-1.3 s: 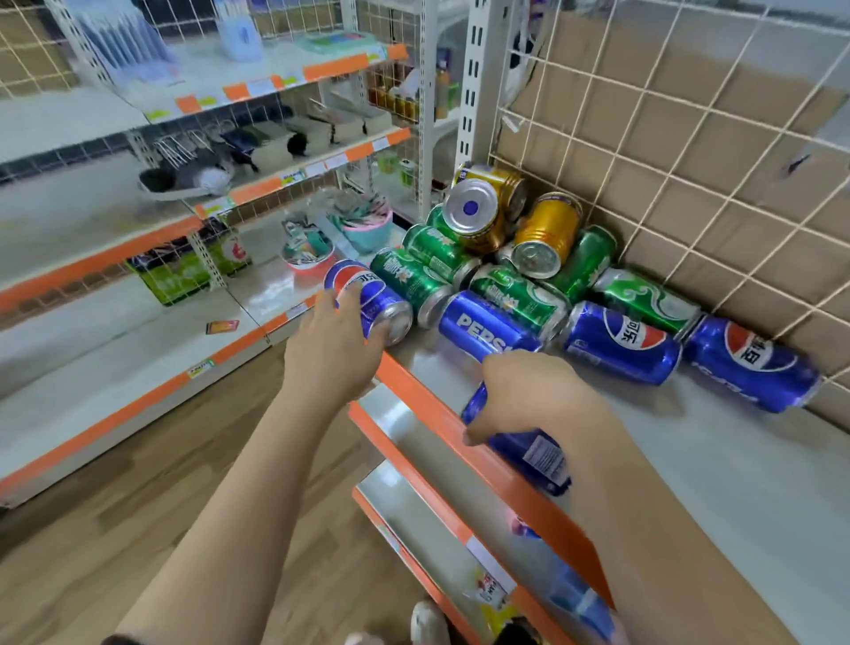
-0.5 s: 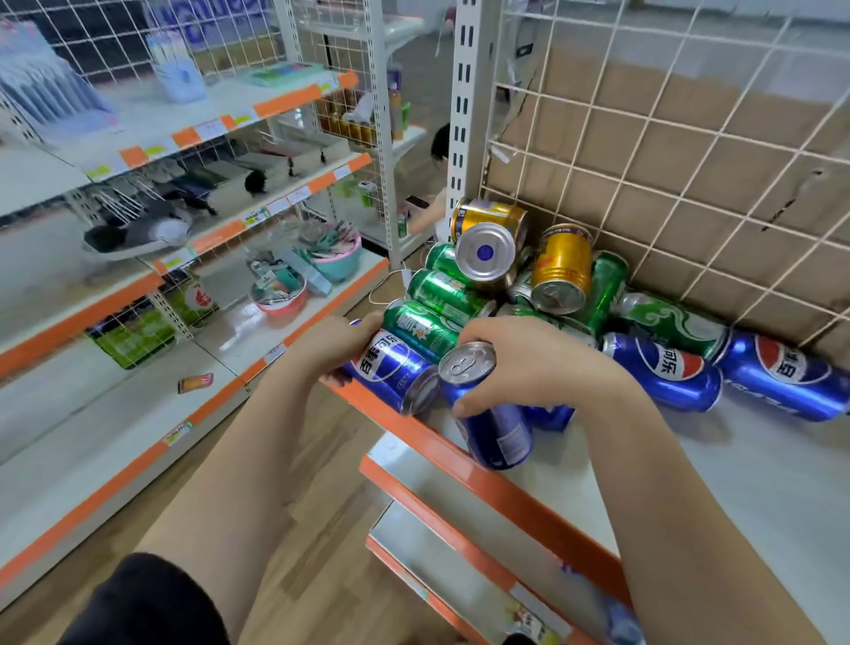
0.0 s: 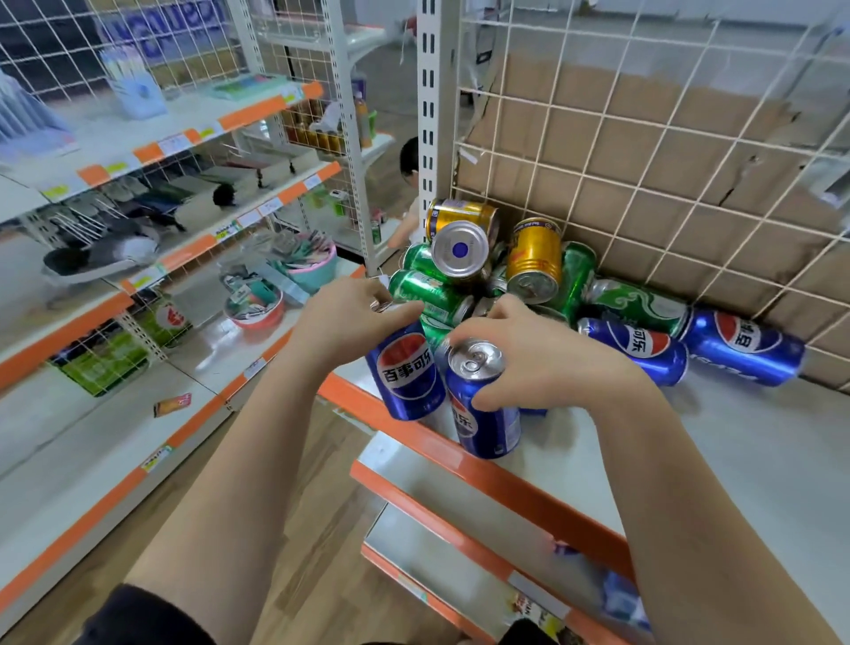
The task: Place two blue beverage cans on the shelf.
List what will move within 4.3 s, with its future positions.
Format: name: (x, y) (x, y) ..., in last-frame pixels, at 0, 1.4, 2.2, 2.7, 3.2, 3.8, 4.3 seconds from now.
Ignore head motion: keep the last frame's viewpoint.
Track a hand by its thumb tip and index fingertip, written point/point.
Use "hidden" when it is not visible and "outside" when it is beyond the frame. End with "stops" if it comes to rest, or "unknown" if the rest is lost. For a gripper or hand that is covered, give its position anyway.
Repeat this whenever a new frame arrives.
blue Pepsi can: (405, 370) (400, 386) (471, 438) outside hidden hidden hidden
blue Pepsi can: (482, 399) (481, 413) (564, 465) outside hidden hidden hidden
left hand: (422, 295)/(390, 307) (434, 329)/(413, 293) (515, 386)/(496, 323) outside unknown
right hand: (462, 394)/(442, 341) (458, 371)/(485, 337) (557, 412)/(584, 343) outside unknown

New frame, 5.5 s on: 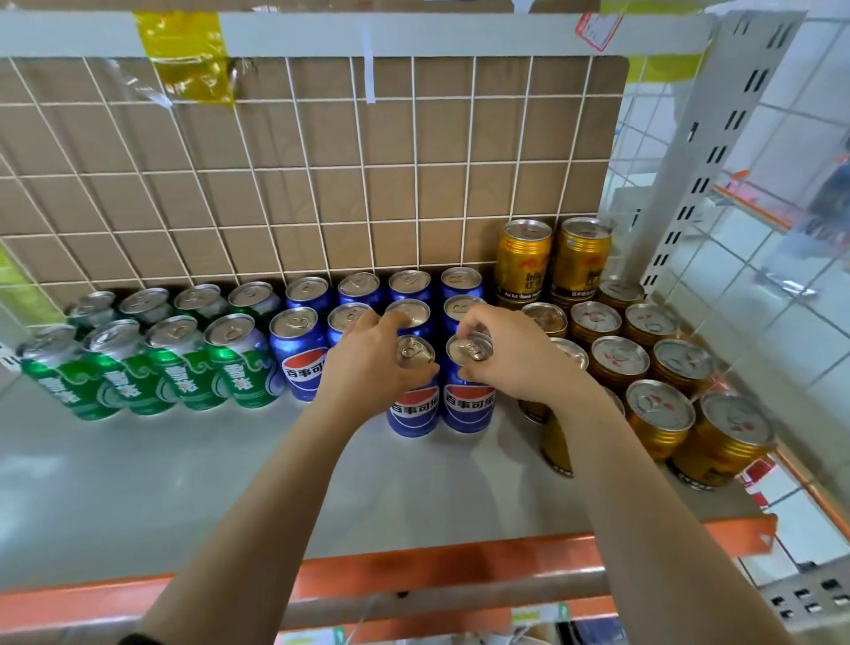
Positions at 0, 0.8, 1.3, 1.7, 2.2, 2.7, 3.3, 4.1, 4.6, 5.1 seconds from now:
left hand: (438, 360)/(407, 310) (172, 392)/(111, 338) outside outside outside outside outside outside outside outside
right hand: (457, 371)/(451, 332) (172, 412)/(196, 373) outside outside outside outside outside outside outside outside

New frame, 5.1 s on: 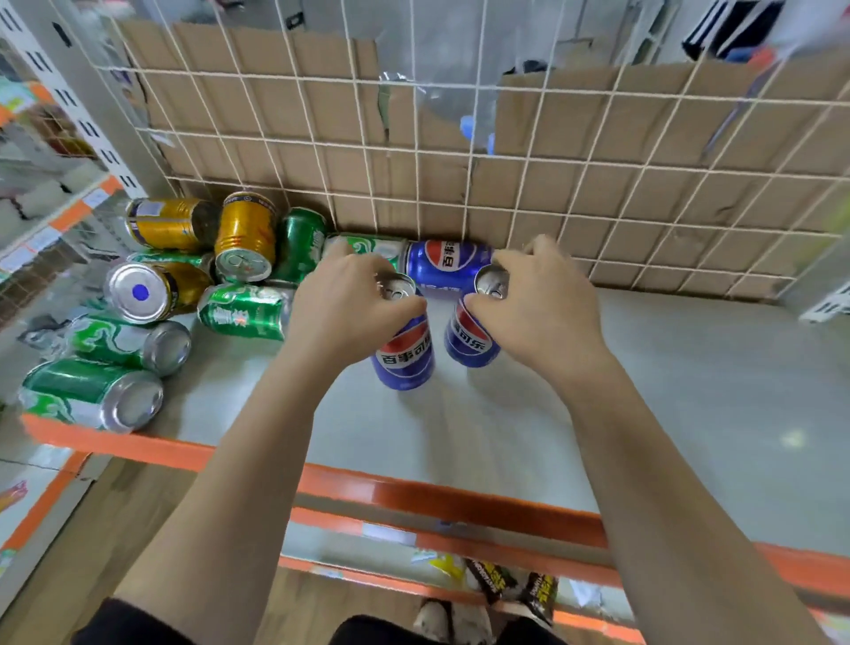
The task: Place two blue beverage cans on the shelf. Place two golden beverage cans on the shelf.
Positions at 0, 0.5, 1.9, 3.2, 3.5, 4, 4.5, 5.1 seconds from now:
blue Pepsi can: (401, 339) (804, 452) outside outside outside stops
blue Pepsi can: (475, 322) outside outside outside outside stops
left hand: (421, 289)/(397, 270) outside/(801, 385) outside outside outside outside outside (372, 499)/(307, 452)
right hand: (473, 285)/(491, 261) outside outside outside outside outside outside/(799, 599) (414, 485)/(377, 428)

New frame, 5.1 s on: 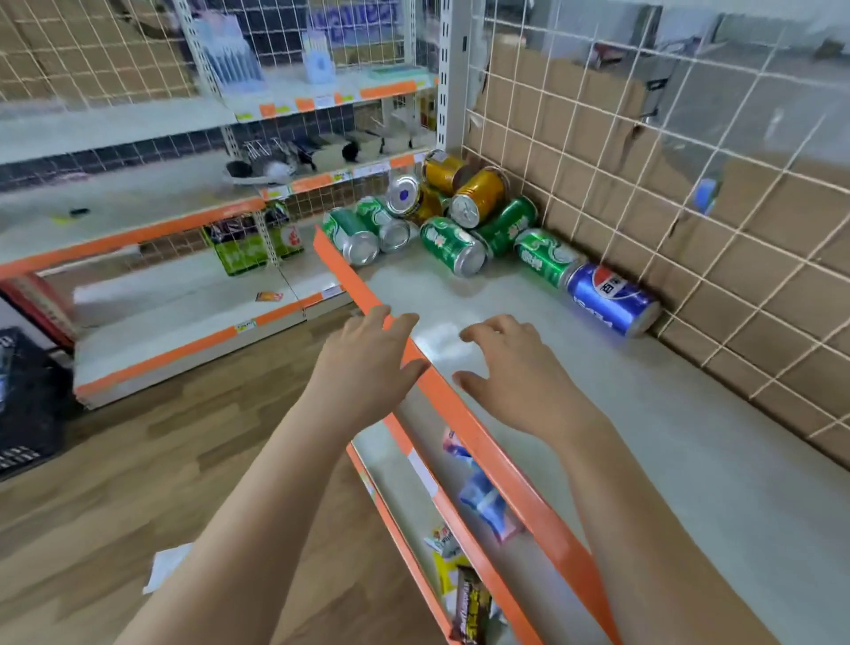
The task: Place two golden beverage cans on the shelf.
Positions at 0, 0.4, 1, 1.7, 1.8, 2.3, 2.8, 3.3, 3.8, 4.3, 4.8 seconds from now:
golden can: (414, 198) (414, 198) (410, 197) (416, 218) (416, 214) (430, 184) (425, 181) (465, 239) (615, 524) outside hidden
golden can: (477, 197) (477, 197) (474, 189) (484, 194) (486, 192) (473, 191) (474, 202) (508, 274) outside hidden hidden
left hand: (427, 353)/(416, 304) (385, 250)/(386, 220) (410, 199)/(417, 172) (437, 209)/(437, 202) (437, 201)/(436, 196) (428, 190)/(448, 147) (427, 178)/(458, 143) (476, 227)/(497, 204) (679, 563)/(712, 509) unknown
right hand: (455, 368)/(461, 328) (416, 266)/(436, 247) (435, 204)/(477, 182) (453, 200)/(503, 177) (457, 197)/(505, 179) (458, 166)/(494, 157) (459, 162)/(495, 164) (494, 223)/(535, 227) (705, 579)/(823, 603) unknown

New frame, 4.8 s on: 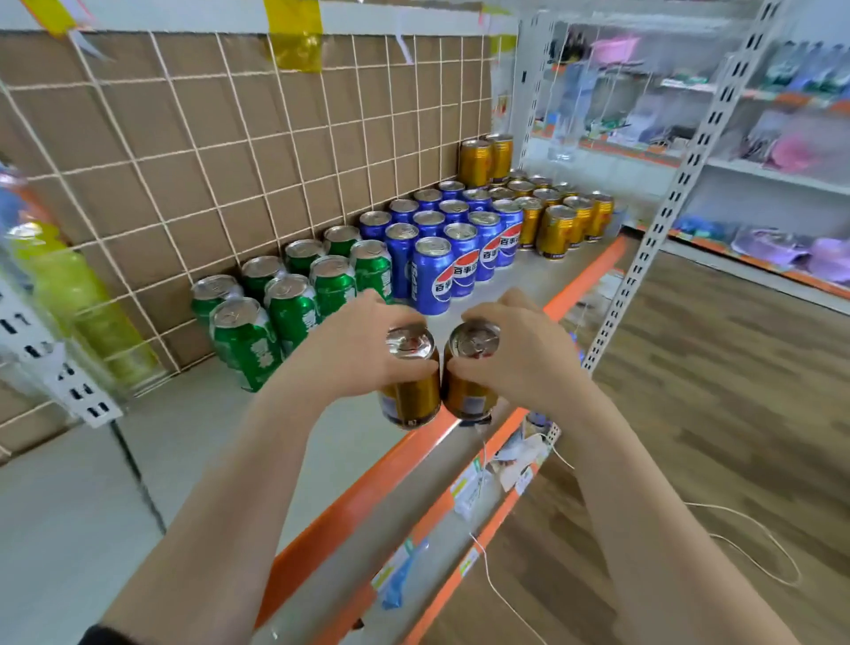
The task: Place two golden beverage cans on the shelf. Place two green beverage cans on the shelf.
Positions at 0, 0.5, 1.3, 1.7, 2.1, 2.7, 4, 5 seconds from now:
golden can: (409, 378) (525, 268) (563, 173) (535, 153) (518, 160) (517, 167) (520, 157) hidden
golden can: (471, 371) (572, 256) (606, 163) (564, 134) (537, 139) (536, 144) (552, 128) hidden
left hand: (439, 364)/(433, 326) (553, 250)/(535, 228) (579, 157)/(554, 143) (547, 141)/(532, 134) (523, 153)/(518, 141) (524, 160)/(513, 137) (515, 162)/(491, 136) (447, 391)/(386, 392)
right hand: (447, 357)/(458, 315) (553, 252)/(545, 221) (592, 164)/(576, 142) (551, 136)/(541, 118) (526, 140)/(509, 123) (517, 140)/(516, 136) (521, 156)/(510, 141) (440, 350)/(402, 327)

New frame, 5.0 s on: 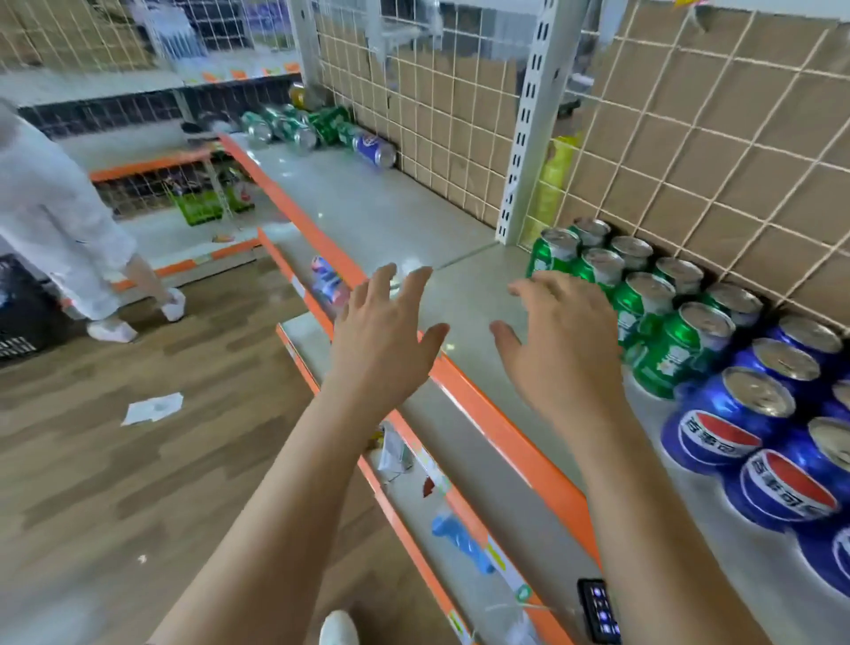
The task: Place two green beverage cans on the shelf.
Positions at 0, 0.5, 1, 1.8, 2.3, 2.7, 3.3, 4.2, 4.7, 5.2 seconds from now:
green Sprite can: (255, 126) (255, 126) (255, 126) (255, 126) (255, 126) (257, 127) (247, 113) (283, 142) (356, 199) (492, 256)
green Sprite can: (295, 133) (295, 133) (295, 133) (295, 133) (299, 129) (312, 142) (300, 137) (297, 182) (375, 248) (519, 330)
left hand: (443, 318)/(425, 257) (266, 219)/(257, 181) (230, 160)/(224, 133) (198, 131)/(195, 118) (240, 115)/(241, 107) (258, 117)/(265, 123) (251, 99)/(263, 111) (284, 130)/(308, 122) (353, 183)/(389, 170) (499, 246)/(538, 232)
right hand: (497, 326)/(516, 292) (306, 223)/(318, 200) (257, 158)/(266, 144) (242, 128)/(255, 121) (275, 121)/(289, 113) (290, 133)/(301, 124) (281, 113)/(300, 108) (273, 143)/(296, 145) (350, 198)/(372, 200) (498, 266)/(549, 281)

